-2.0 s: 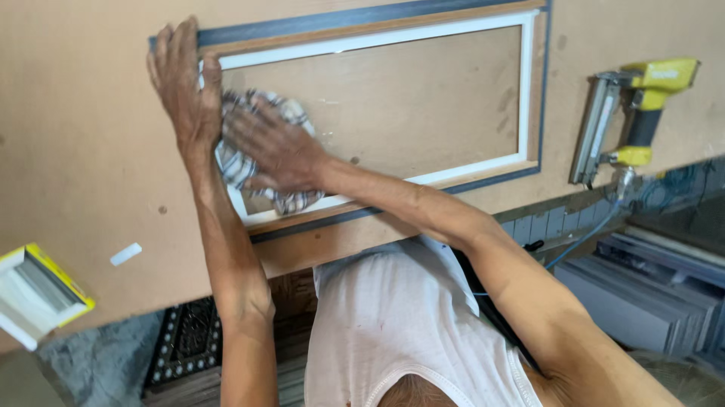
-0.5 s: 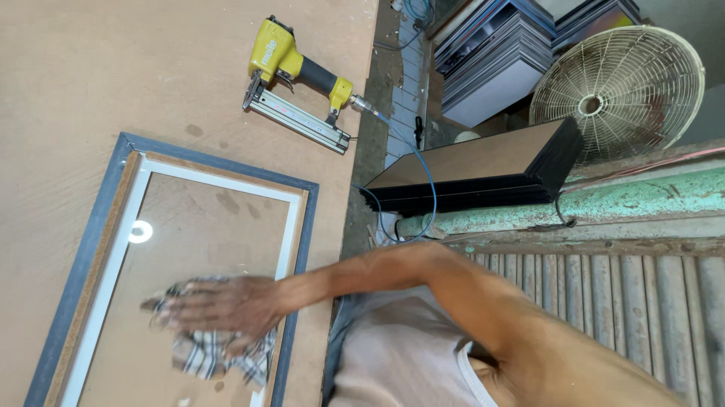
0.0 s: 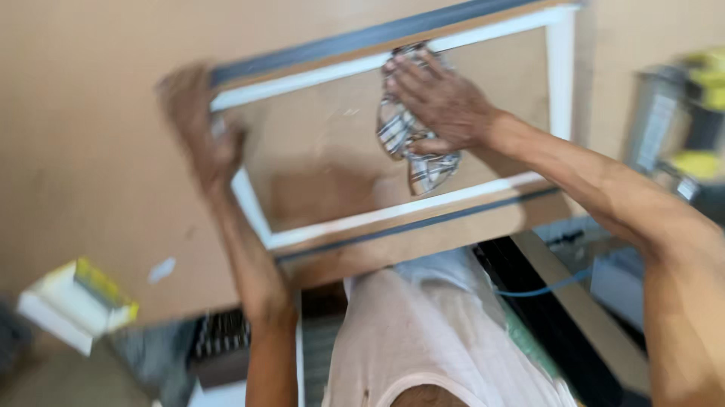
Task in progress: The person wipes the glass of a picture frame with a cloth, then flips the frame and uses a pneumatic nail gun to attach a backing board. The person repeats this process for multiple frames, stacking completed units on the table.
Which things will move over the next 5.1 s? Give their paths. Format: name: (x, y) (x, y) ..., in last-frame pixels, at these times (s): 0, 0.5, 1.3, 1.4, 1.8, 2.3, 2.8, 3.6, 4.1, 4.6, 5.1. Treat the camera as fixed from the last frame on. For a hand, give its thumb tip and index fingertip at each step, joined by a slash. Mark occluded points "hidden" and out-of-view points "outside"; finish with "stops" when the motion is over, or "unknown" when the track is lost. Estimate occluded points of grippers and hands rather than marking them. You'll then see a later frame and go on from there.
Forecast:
rectangular picture frame with glass: (391, 133) (395, 120) (402, 98) (403, 96) (424, 106) (378, 98) (383, 105) (462, 220) (419, 106) (405, 96) (412, 107)
plaid cloth: (417, 122) (276, 183) outside outside stops
right hand: (402, 148)/(389, 78) (278, 202)/(262, 149) outside (597, 11)/(598, 20) outside (579, 79)/(577, 64) (616, 43)/(604, 30) outside (629, 146)/(639, 127) (439, 183)/(432, 183) (574, 2)/(569, 5)

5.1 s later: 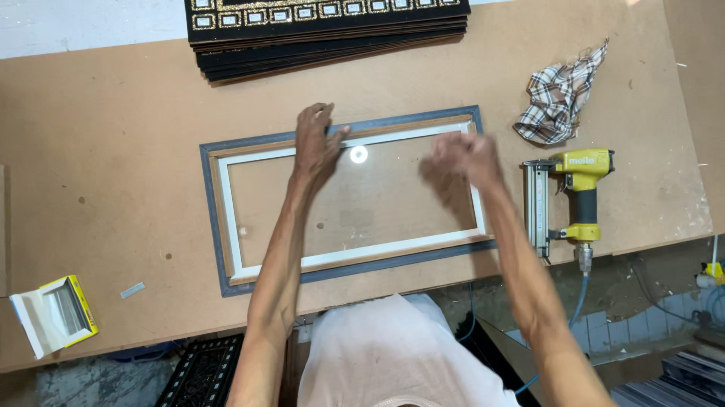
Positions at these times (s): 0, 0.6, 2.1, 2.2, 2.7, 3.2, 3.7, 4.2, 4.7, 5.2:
backing board with black and gold calligraphy face: (326, 11) (330, 8) (360, 65) (359, 68) (355, 137) (350, 184) (356, 187) (352, 202) (343, 208) (345, 201)
left hand: (349, 131)/(333, 107) (257, 109)/(234, 87) (119, 64)/(134, 48) (122, 88)/(145, 68) (219, 174)/(217, 155) (229, 244)/(216, 234) (234, 239)/(219, 230) (228, 251)/(209, 241) (261, 295)/(206, 259) (253, 274)/(210, 240)
right hand: (438, 146)/(437, 148) (465, 6)/(470, 7) (568, 28)/(557, 10) (574, 38)/(559, 15) (505, 133)/(493, 121) (486, 203)/(491, 179) (483, 205)/(488, 185) (479, 216)/(491, 190) (478, 256)/(494, 225) (479, 239)/(494, 200)

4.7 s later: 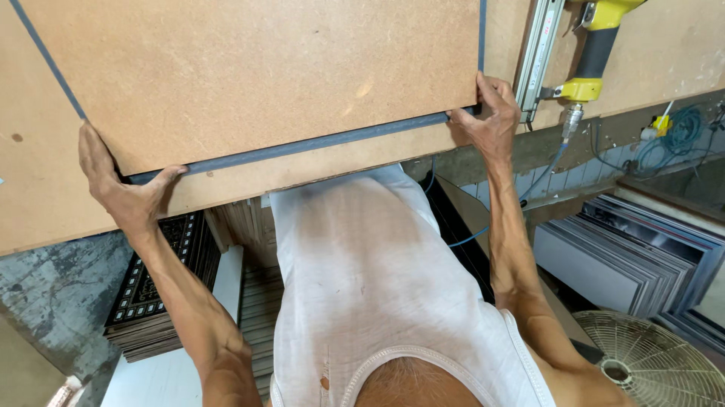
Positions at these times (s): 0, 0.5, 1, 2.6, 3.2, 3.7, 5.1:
rectangular picture frame with glass: (278, 51) (267, 32) (274, 36) (282, 42) (270, 37) (272, 42) (275, 51)
yellow pneumatic nail gun: (589, 40) (589, 40) (589, 40) (589, 40) (589, 40) (590, 37) (529, 129)
left hand: (189, 171)/(92, 129) (167, 147)/(82, 101) outside outside outside (453, 29)/(465, 18) (475, 51)/(484, 15)
right hand: (452, 113)/(478, 72) (457, 92)/(484, 35) outside (355, 137)/(357, 122) (445, 126)/(470, 84) (571, 69)/(586, 51) (533, 172)/(538, 133)

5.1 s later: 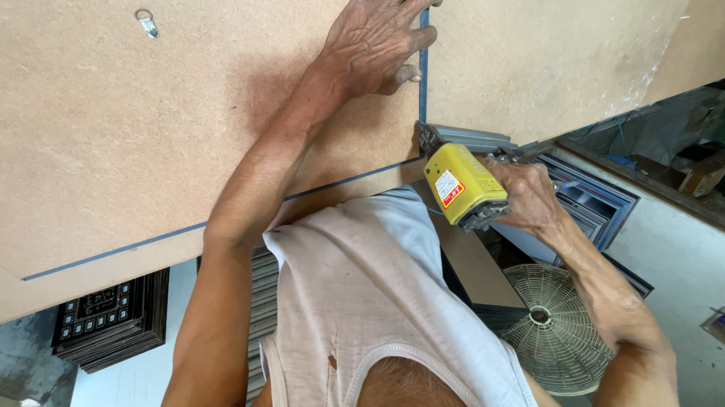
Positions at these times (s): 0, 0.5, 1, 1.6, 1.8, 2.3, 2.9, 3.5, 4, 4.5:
rectangular picture frame with glass: (181, 113) (181, 113) (181, 113) (181, 113) (181, 113) (177, 107) (158, 110) (154, 111) (141, 103) (108, 117)
backing board with black and gold calligraphy face: (181, 113) (181, 113) (181, 113) (181, 113) (181, 113) (178, 110) (160, 117) (152, 121) (137, 122) (110, 135)
yellow pneumatic nail gun: (467, 181) (483, 121) (474, 75) (464, 47) (391, 10) outside (183, 16) (9, 36) outside outside
left hand: (416, 79)/(425, 41) outside outside (107, 0)/outside outside outside outside outside (6, 20)/outside outside
right hand: (472, 202)/(478, 165) (497, 149)/(497, 116) (491, 123)/(497, 76) (477, 93)/(473, 49) (451, 34)/outside (470, 49)/(464, 12) (361, 89)/(353, 45) (291, 102)/(284, 52) (59, 106)/(36, 45) (46, 115)/(15, 53)

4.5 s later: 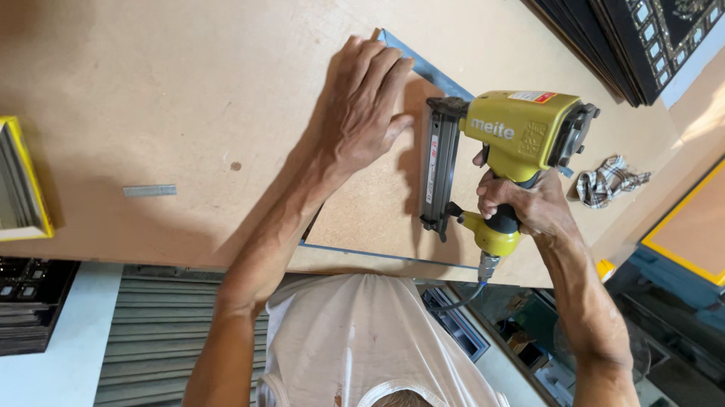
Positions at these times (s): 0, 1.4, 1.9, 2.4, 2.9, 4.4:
rectangular picture frame with glass: (425, 181) (434, 160) (437, 176) (433, 200) stops
backing board with black and gold calligraphy face: (410, 187) (426, 132) (432, 154) (433, 200) stops
yellow pneumatic nail gun: (507, 156) (410, 229) (415, 250) (426, 271) (449, 281) (508, 316)
left hand: (411, 127)/(404, 64) (338, 211)/(332, 195) (348, 226)/(333, 188) (323, 209)/(345, 205) (346, 223)/(361, 212) (461, 261)/(473, 255)
right hand: (485, 196)/(482, 163) (428, 255)/(421, 226) (430, 267)/(425, 243) (423, 292)/(423, 286) (438, 305)/(439, 296) (485, 333)/(488, 309)

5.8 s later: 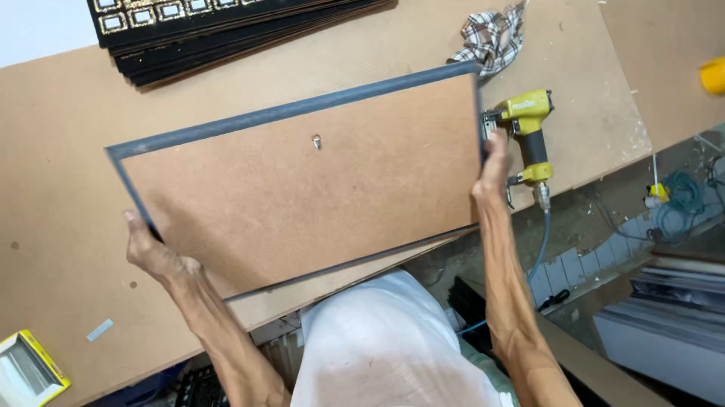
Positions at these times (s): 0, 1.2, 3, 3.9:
rectangular picture frame with glass: (317, 181) outside hidden hidden
plaid cloth: (491, 41) (438, 47) hidden (350, 235)
backing board with black and gold calligraphy face: (317, 183) outside hidden hidden
left hand: (130, 202)/(143, 188) (410, 88)/(414, 84) unknown
right hand: (496, 132)/(489, 125) (554, 7)/(552, 1) unknown

